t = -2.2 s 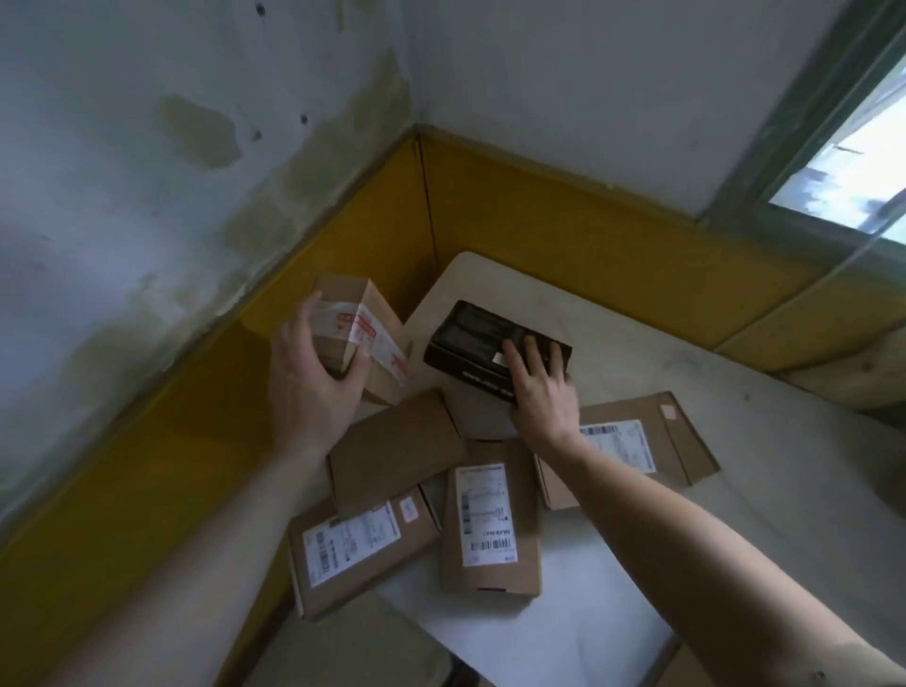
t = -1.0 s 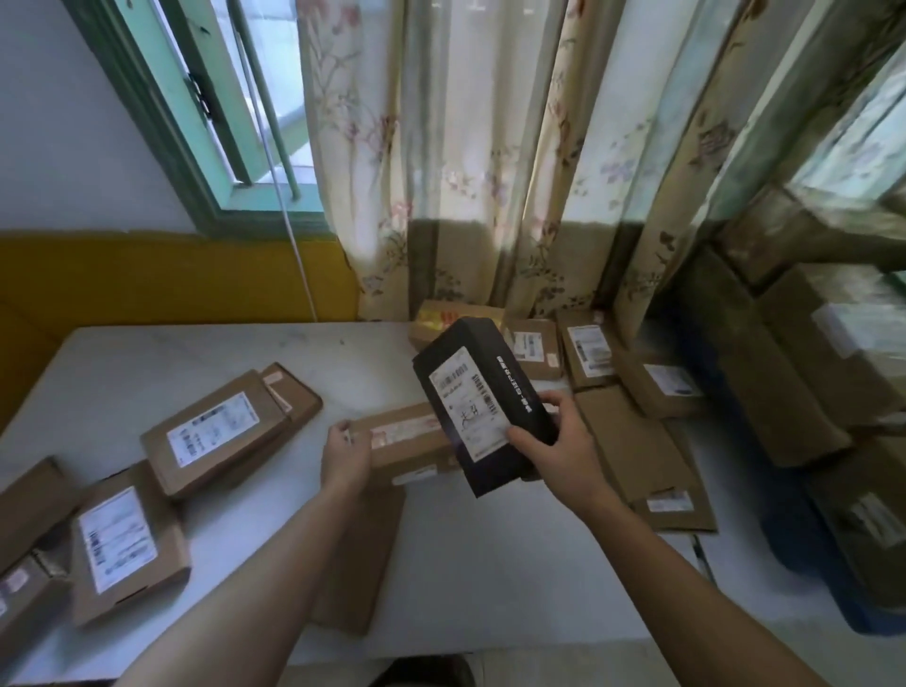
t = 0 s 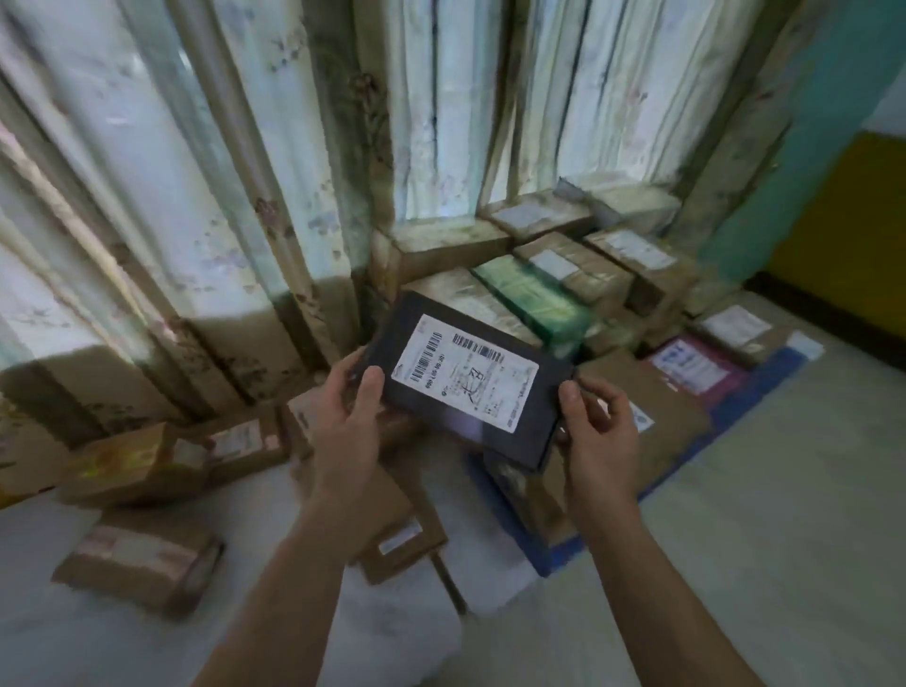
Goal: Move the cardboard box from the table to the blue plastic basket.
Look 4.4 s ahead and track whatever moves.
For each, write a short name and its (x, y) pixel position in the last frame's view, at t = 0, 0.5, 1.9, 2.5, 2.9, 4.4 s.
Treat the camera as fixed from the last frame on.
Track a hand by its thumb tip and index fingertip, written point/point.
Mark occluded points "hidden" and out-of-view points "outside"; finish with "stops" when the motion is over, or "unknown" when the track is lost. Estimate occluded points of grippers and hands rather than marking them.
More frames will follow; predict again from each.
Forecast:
black box with white label: (464, 380) (704, 329) (678, 269) (672, 261) (686, 259) (686, 259)
left hand: (375, 373)/(378, 355) (648, 307)/(641, 296) (664, 244)/(649, 230) (657, 231)/(646, 215) (575, 293)/(535, 272) (79, 544)/(41, 546)
right hand: (568, 386)/(572, 386) (777, 350)/(792, 336) (718, 260)/(714, 261) (701, 254)/(693, 250) (653, 290)/(629, 260) (152, 555)/(203, 547)

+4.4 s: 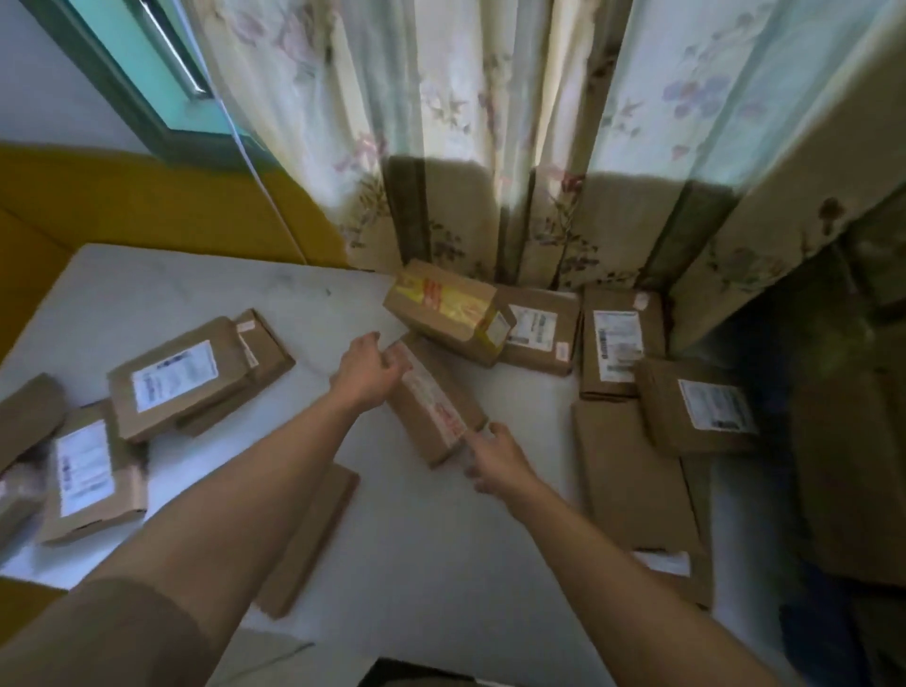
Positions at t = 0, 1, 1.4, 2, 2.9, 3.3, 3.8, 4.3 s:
cardboard box with red-and-white tape: (432, 397) outside outside outside outside stops
left hand: (401, 358)/(372, 334) (803, 440)/(826, 410) outside outside outside outside (526, 509)/(472, 460) (441, 333)/(417, 317)
right hand: (456, 420)/(483, 424) outside unknown

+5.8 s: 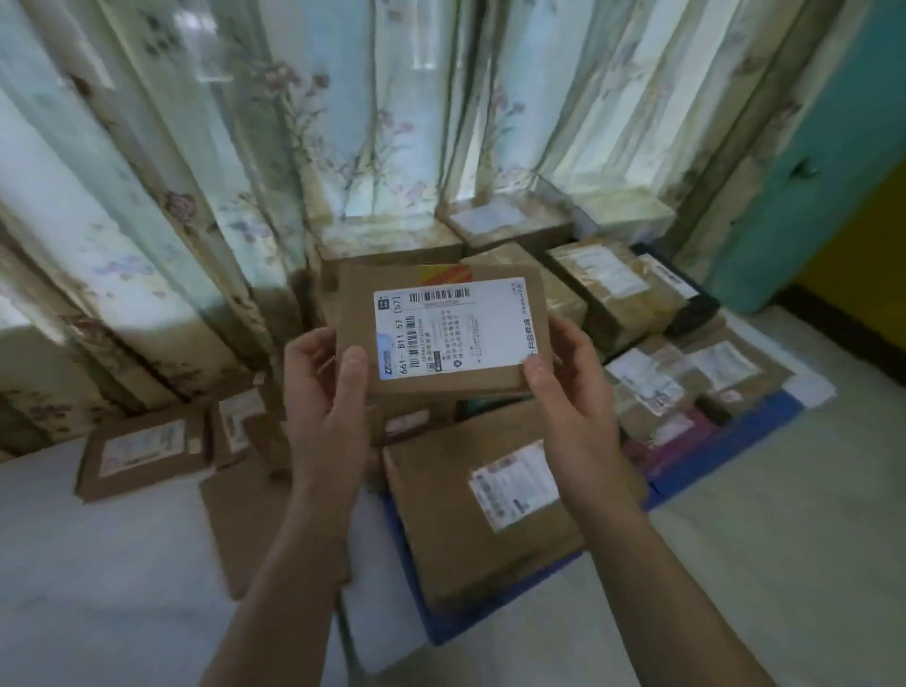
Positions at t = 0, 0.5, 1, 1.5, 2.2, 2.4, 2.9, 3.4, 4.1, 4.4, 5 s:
cardboard box with yellow tape: (442, 329) (768, 350) (745, 323) (725, 324) stops
flat cardboard box with red-stamped label: outside outside outside outside outside outside outside outside outside outside (343, 464)
left hand: (352, 353)/(346, 338) (710, 356)/(700, 348) (725, 329)/(703, 329) (713, 338)/(684, 336) (492, 540)/(413, 545) outside outside outside outside outside (228, 473)/(214, 437)
right hand: (532, 354)/(544, 309) (836, 371)/(858, 333) (782, 323)/(786, 302) (759, 326)/(746, 295) (645, 403)/(607, 342) (521, 503)/(478, 423) (196, 568)/(171, 491) outside outside outside (411, 524)/(443, 470)

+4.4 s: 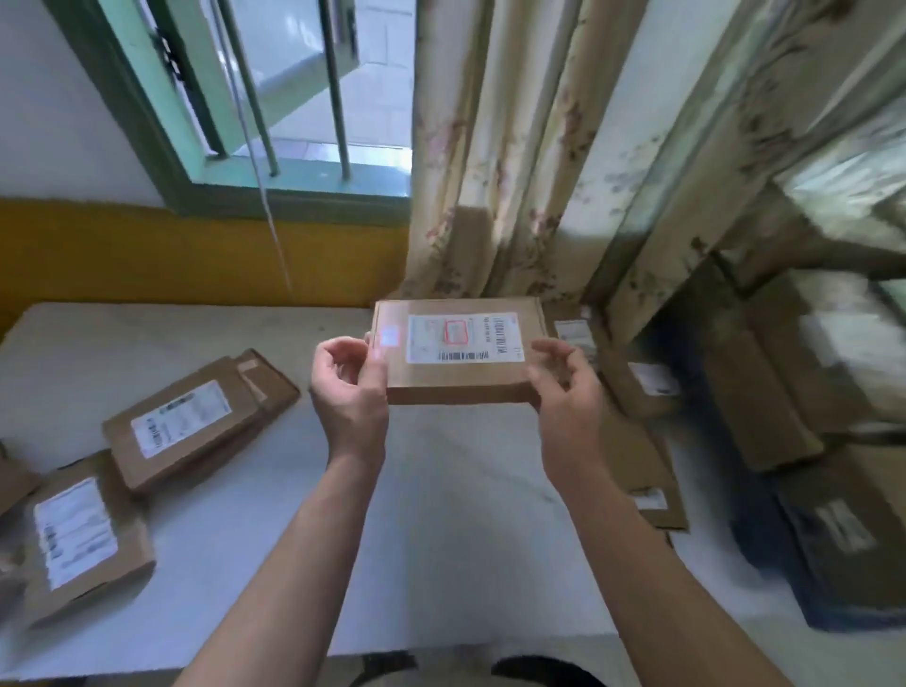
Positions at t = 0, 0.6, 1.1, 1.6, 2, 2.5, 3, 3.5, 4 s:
flat cardboard box with red-stamped label: (459, 348) outside outside outside stops
flat cardboard box with two red stickers: (633, 453) (633, 453) (633, 453) (633, 453) (633, 453) (621, 440) (580, 423) (669, 338) outside
left hand: (380, 347)/(368, 352) (905, 439)/(871, 398) outside outside (725, 457)/(677, 422) (594, 401)/(571, 361) (534, 376)/(520, 392) (592, 310)/(590, 308) outside
right hand: (530, 361)/(531, 345) outside outside outside outside (665, 477)/(665, 469) (633, 412)/(627, 414) (740, 368)/(750, 306) outside

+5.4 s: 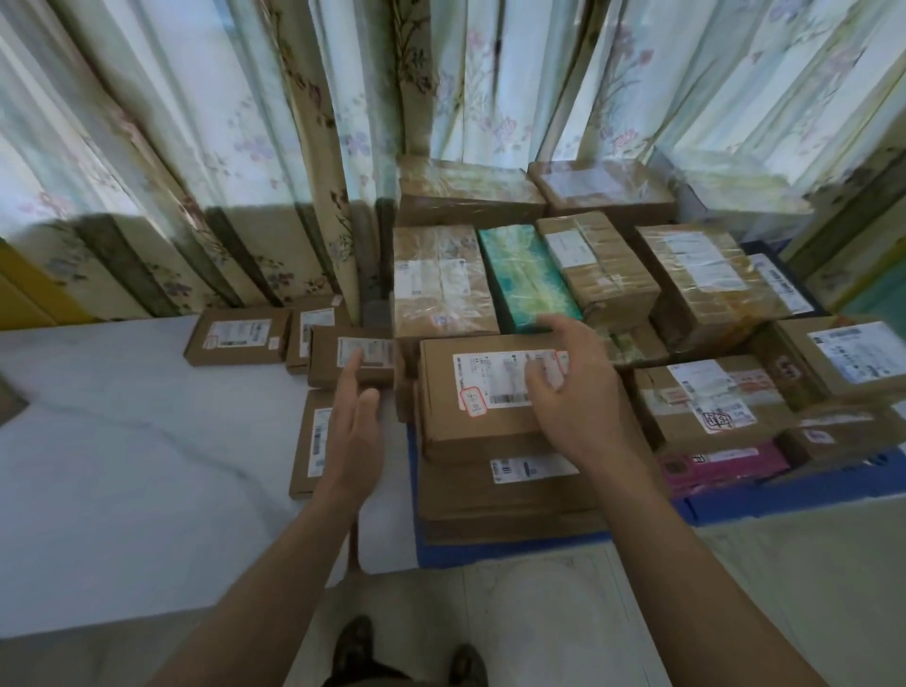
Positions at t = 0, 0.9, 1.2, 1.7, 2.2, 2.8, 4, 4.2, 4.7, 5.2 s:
flat cardboard box with white label: (317, 443) (329, 434) (305, 427) (277, 333) (579, 391) (712, 384) (657, 395) stops
flat cardboard box with white label: (354, 354) (354, 354) (354, 354) (354, 354) (354, 354) (354, 354) (354, 354) (354, 354) (354, 354) (334, 349)
left hand: (373, 388)/(359, 352) (329, 393)/(320, 363) (276, 387)/(282, 383) (219, 329)/(217, 323) (467, 383)/(468, 382) (707, 441)/(667, 373) (391, 391)/(360, 366) (279, 391)/(252, 359) (283, 369)/(276, 351) (291, 355)/(288, 337)
right hand: (533, 361)/(541, 317) (342, 472)/(383, 478) (341, 453)/(355, 435) (343, 346)/(367, 309) (695, 409)/(731, 373) (785, 377)/(796, 353) (541, 339)/(540, 287) (401, 355)/(402, 291) (315, 366)/(338, 331) (341, 370)/(366, 350)

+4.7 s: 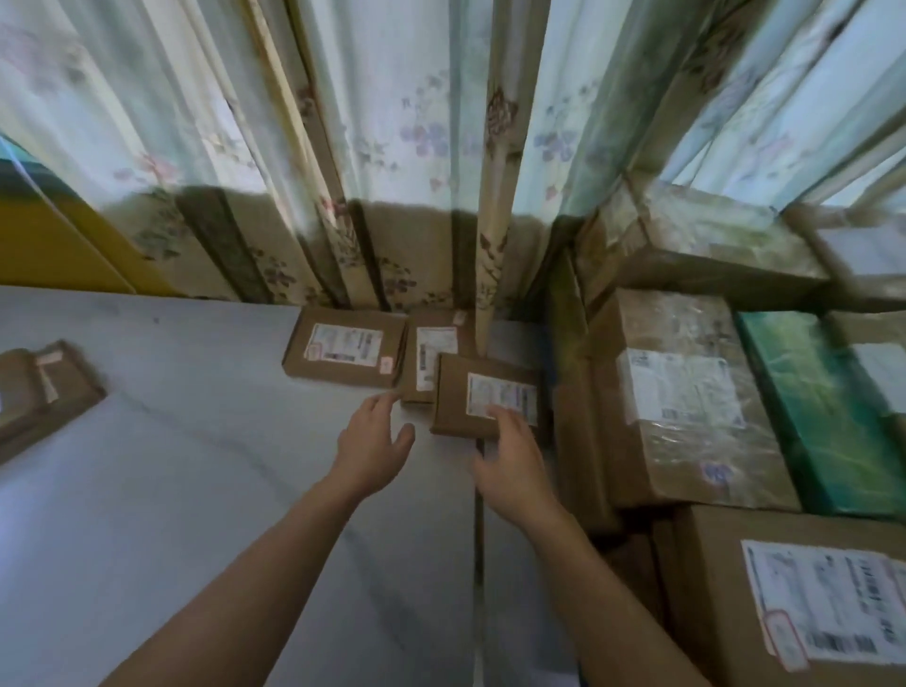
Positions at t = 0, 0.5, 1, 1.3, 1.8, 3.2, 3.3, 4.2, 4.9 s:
flat cardboard box with white label: (488, 398) (466, 397) (433, 356) (566, 370) outside outside outside hidden hidden
left hand: (410, 424)/(397, 392) (415, 399)/(407, 369) (340, 369)/(327, 330) (450, 399)/(415, 334) outside (672, 592)/(590, 499) (500, 578)/(425, 514) outside outside
right hand: (468, 447)/(493, 396) (485, 440)/(510, 410) (498, 385)/(546, 341) (669, 404)/(725, 344) outside outside (845, 559)/(855, 465) outside outside

